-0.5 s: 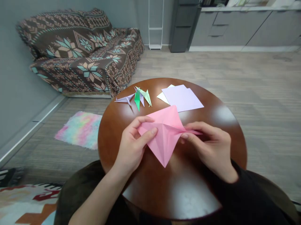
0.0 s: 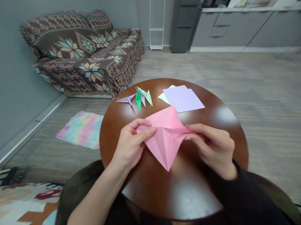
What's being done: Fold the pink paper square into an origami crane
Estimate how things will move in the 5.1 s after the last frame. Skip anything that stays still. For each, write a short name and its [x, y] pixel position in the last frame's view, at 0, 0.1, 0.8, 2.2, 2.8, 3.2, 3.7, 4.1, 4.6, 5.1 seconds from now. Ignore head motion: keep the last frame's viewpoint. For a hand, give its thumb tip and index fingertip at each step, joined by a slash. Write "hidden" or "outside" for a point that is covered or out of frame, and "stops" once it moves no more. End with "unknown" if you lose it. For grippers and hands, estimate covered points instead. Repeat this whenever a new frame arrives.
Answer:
pink origami paper: [165, 134] [164, 134] [158, 131] [158, 135] [163, 135] [165, 133] [164, 134] [164, 137] [163, 136] [168, 134]
left hand: [158, 129]/[149, 127] [157, 129]/[149, 126] [150, 126]/[147, 122] [151, 129]/[149, 123] [156, 133]/[153, 128] [156, 132]/[153, 126] [154, 134]/[157, 123] [156, 135]/[158, 125] [157, 131]/[157, 120] [166, 142]/[157, 108]
right hand: [185, 134]/[184, 134] [185, 134]/[183, 133] [183, 134]/[175, 126] [176, 143]/[172, 131] [177, 137]/[175, 130] [178, 135]/[177, 127] [170, 144]/[174, 119] [176, 137]/[172, 139] [174, 140]/[170, 144] [176, 137]/[173, 139]

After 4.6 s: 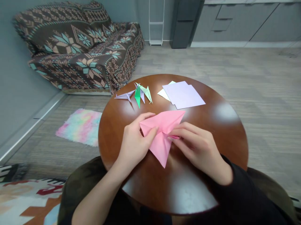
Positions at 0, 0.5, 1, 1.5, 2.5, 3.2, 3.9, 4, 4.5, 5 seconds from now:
pink origami paper: [162, 133] [167, 131] [166, 129] [169, 131] [168, 133] [168, 141] [170, 145] [169, 144] [169, 151] [168, 151]
left hand: [157, 128]/[156, 116] [166, 139]/[156, 104] [160, 126]/[168, 114] [164, 128]/[169, 117] [166, 133]/[163, 114] [172, 142]/[176, 132] [171, 138]/[176, 142] [170, 138]/[175, 141] [172, 141]/[174, 144] [174, 141]/[177, 143]
right hand: [174, 137]/[169, 140] [176, 133]/[172, 136] [177, 130]/[177, 134] [171, 135]/[174, 139] [174, 136]/[178, 114] [174, 139]/[169, 142] [174, 136]/[173, 129] [172, 137]/[172, 130] [169, 142]/[173, 143] [170, 140]/[173, 141]

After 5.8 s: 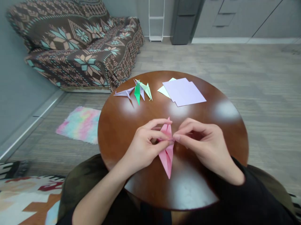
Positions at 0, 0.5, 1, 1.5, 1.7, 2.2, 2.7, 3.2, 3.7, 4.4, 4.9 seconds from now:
pink origami paper: [167, 149] [165, 144] [159, 135] [171, 130] [169, 136] [169, 142] [167, 138] [164, 124] [168, 140] [162, 132] [172, 138]
left hand: [174, 141]/[177, 144] [169, 133]/[169, 132] [164, 127]/[151, 127] [168, 131]/[165, 124] [166, 130]/[168, 126] [171, 134]/[168, 136] [164, 129]/[160, 133] [167, 130]/[162, 123] [176, 146]/[167, 151] [172, 137]/[164, 137] [174, 140]/[167, 139]
right hand: [173, 136]/[177, 140] [170, 137]/[169, 138] [166, 150]/[161, 137] [172, 134]/[182, 114] [173, 132]/[178, 129] [171, 137]/[172, 141] [176, 131]/[178, 137] [179, 125]/[182, 124] [172, 137]/[176, 128] [168, 138]/[172, 137] [173, 136]/[174, 141]

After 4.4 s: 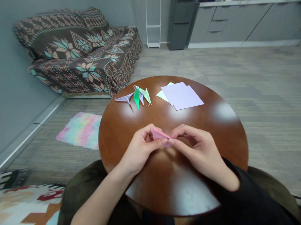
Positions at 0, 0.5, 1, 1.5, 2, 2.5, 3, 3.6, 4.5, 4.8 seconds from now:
pink origami paper: [161, 136] [171, 142] [171, 147] [170, 142] [178, 141] [176, 131] [175, 130] [174, 136] [168, 127] [168, 135]
left hand: [171, 142]/[163, 141] [173, 144]/[166, 144] [170, 142]/[166, 145] [166, 139]/[165, 142] [161, 139]/[162, 142] [168, 136]/[165, 137] [168, 139]/[165, 142] [169, 143]/[165, 147] [167, 133]/[166, 132] [168, 137]/[165, 135]
right hand: [167, 143]/[171, 141] [172, 140]/[173, 145] [175, 142]/[178, 147] [173, 139]/[176, 143] [180, 133]/[184, 139] [174, 138]/[177, 129] [173, 140]/[178, 127] [174, 135]/[176, 134] [175, 136]/[181, 139] [163, 153]/[165, 147]

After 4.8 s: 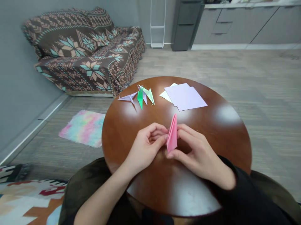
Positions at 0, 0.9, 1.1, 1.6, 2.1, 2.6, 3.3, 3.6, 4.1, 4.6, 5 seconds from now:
pink origami paper: [172, 135] [167, 131] [168, 130] [173, 140] [167, 134] [173, 146] [165, 134] [174, 136] [169, 132] [178, 119] [176, 120]
left hand: [172, 136]/[169, 134] [165, 133]/[170, 130] [164, 133]/[167, 132] [172, 142]/[172, 146] [168, 135]/[165, 137] [172, 138]/[168, 143] [159, 126]/[158, 133] [175, 142]/[169, 140] [175, 143]/[170, 138] [183, 132]/[177, 118] [181, 132]/[179, 122]
right hand: [166, 152]/[169, 146] [174, 144]/[170, 141] [176, 142]/[173, 142] [173, 141]/[175, 147] [179, 136]/[184, 141] [177, 144]/[176, 150] [183, 131]/[183, 126] [175, 139]/[179, 139] [187, 121]/[187, 124] [182, 124]/[186, 117] [182, 125]/[185, 119]

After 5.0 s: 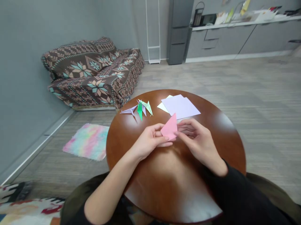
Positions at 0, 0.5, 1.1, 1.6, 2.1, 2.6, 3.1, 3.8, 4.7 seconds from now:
pink origami paper: [170, 129] [171, 129] [170, 132] [174, 131] [168, 137] [172, 138] [171, 134] [165, 129] [172, 138]
left hand: [174, 139]/[173, 130] [176, 141]/[178, 132] [175, 137]/[172, 134] [172, 129]/[170, 129] [167, 129]/[172, 129] [175, 137]/[170, 133] [173, 135]/[171, 135] [166, 130]/[160, 128] [173, 145]/[170, 146]
right hand: [175, 132]/[178, 127] [177, 134]/[175, 134] [174, 135]/[175, 127] [183, 133]/[180, 129] [176, 140]/[174, 138] [178, 132]/[179, 132] [174, 135]/[176, 139] [182, 134]/[183, 135] [174, 141]/[173, 145]

